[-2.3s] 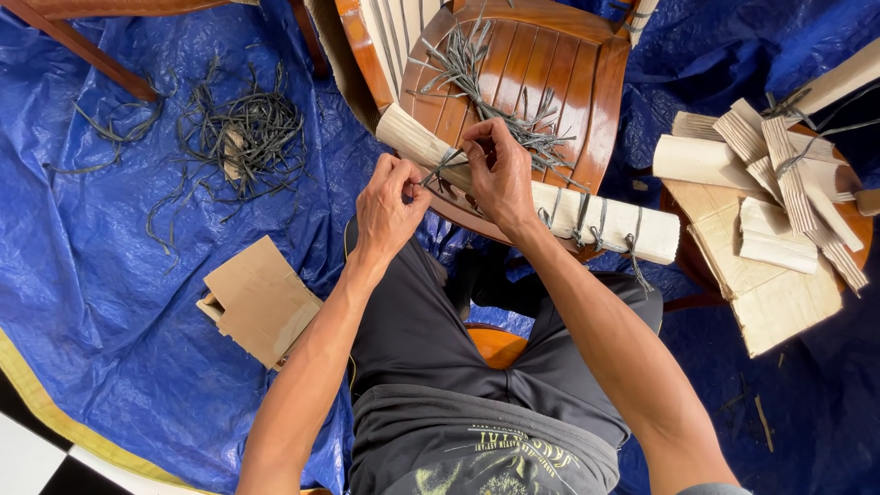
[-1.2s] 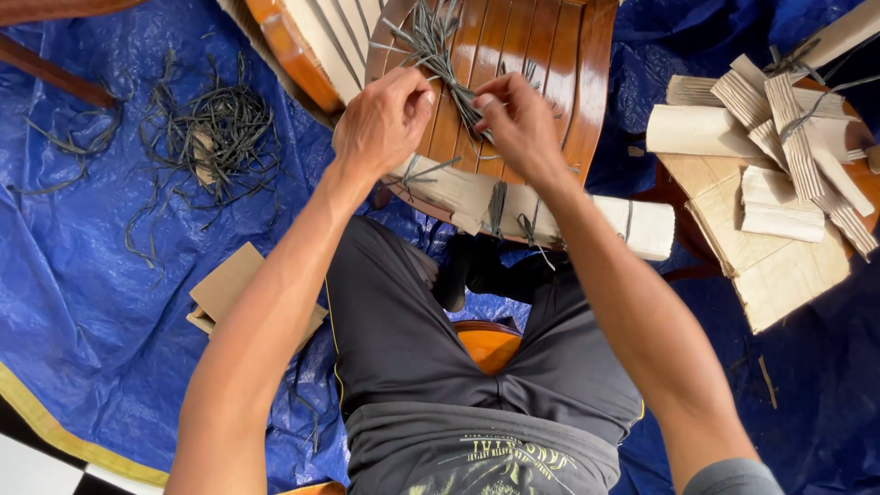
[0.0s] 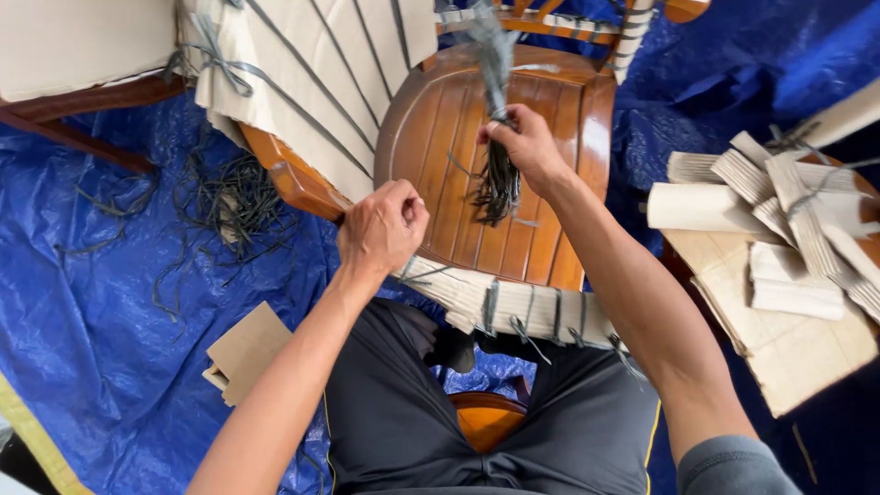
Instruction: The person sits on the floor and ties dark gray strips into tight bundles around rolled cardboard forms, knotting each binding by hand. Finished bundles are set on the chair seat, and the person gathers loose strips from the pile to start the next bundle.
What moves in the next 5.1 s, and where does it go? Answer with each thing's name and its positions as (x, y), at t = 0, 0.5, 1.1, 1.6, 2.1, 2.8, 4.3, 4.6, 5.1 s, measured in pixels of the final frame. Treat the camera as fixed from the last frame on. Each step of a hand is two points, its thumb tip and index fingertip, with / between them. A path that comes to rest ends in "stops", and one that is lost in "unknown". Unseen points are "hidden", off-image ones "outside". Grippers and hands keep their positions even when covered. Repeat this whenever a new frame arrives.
bundle of dark gray strips: (499, 127) (545, 184) (517, 182) (543, 188) (536, 169) (488, 165) stops
single dark gray strip: hidden hidden hidden (399, 175) (383, 162) (442, 183) (442, 264) (433, 278) (432, 296)
left hand: (416, 201)/(411, 210) (444, 226)/(429, 218) (448, 244)/(438, 239) (391, 172)/(386, 192) (379, 170)/(379, 186) (432, 188)/(421, 190) (450, 300)/(450, 294) (419, 324)/(418, 322) (401, 344)/(399, 345)
right hand: (491, 125)/(491, 118) (546, 165)/(543, 170) (515, 164)/(500, 167) (554, 170)/(533, 169) (542, 154)/(532, 157) (453, 180)/(451, 192) (460, 270)/(458, 270) (456, 256)/(460, 256) (476, 265)/(465, 257)

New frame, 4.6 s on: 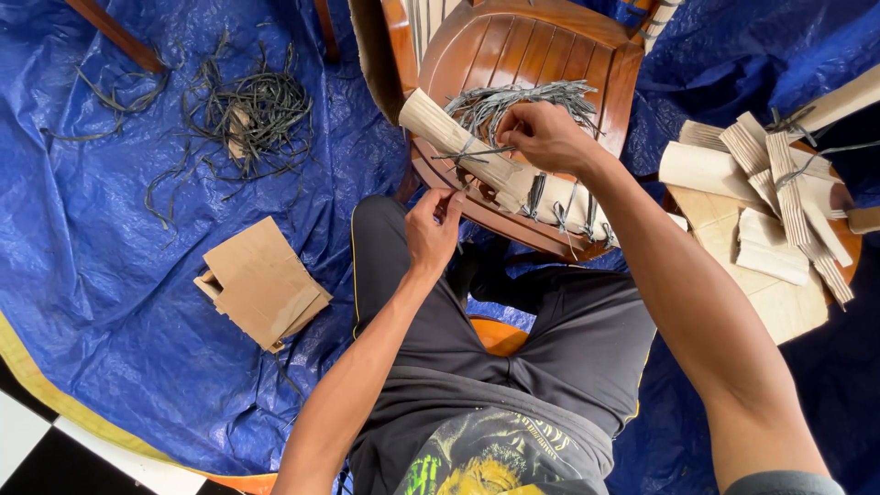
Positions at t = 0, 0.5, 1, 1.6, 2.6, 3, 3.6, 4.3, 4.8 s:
single dark gray strip: (478, 154) (495, 145) (493, 156) (496, 149) (494, 147) (500, 151) (493, 154) (487, 141) (498, 144)
left hand: (461, 193)/(457, 196) (462, 179)/(456, 186) (485, 178)/(478, 179) (480, 143)/(492, 130) (458, 179)/(447, 186) (455, 163)/(459, 180) (455, 165)/(456, 181) (514, 124)/(492, 134) (487, 157)/(490, 134)
right hand: (502, 136)/(504, 140) (534, 125)/(522, 120) (505, 153)/(498, 142) (492, 158)/(487, 160) (525, 136)/(528, 133) (543, 115)/(542, 126) (500, 145)/(510, 142) (491, 164)/(495, 155) (495, 161)/(494, 162)

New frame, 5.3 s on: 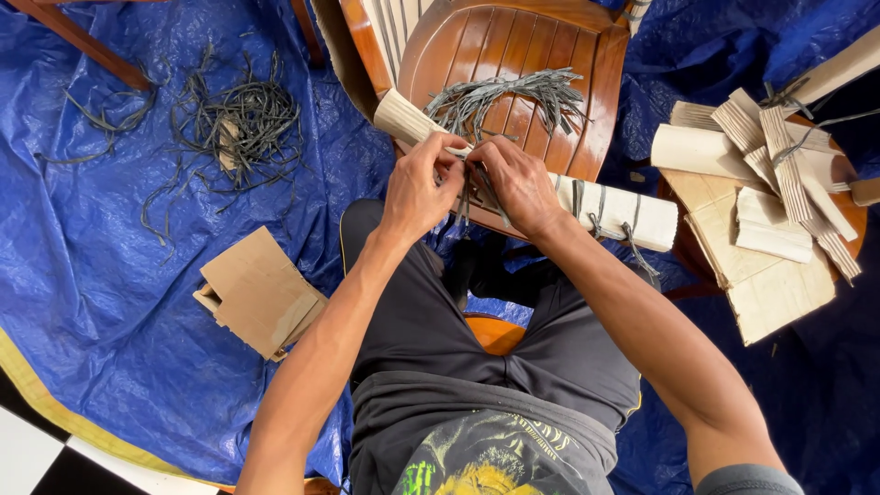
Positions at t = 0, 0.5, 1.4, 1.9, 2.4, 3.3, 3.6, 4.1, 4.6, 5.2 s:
bundle of dark gray strips: (503, 85) (503, 85) (503, 85) (503, 85) (503, 85) (550, 79) (571, 93) (554, 112) (549, 117) (569, 121)
single dark gray strip: hidden hidden hidden hidden hidden hidden hidden hidden (473, 66) (482, 86)
left hand: (462, 166)/(458, 149) (459, 164)/(466, 145) (444, 188)/(439, 187) (447, 111)/(443, 109) (453, 89)/(443, 99) (451, 92)/(442, 98) (458, 93)/(450, 70) (452, 74)/(449, 13) (463, 79)/(458, 81) (446, 70)/(435, 79)
right hand: (475, 171)/(477, 160) (474, 172)/(477, 160) (489, 137)/(500, 139) (536, 92)/(537, 99) (517, 121)/(521, 117) (541, 82)/(543, 82) (555, 102)/(555, 101) (541, 124)/(539, 124) (539, 130)/(536, 130) (562, 127)/(560, 131)

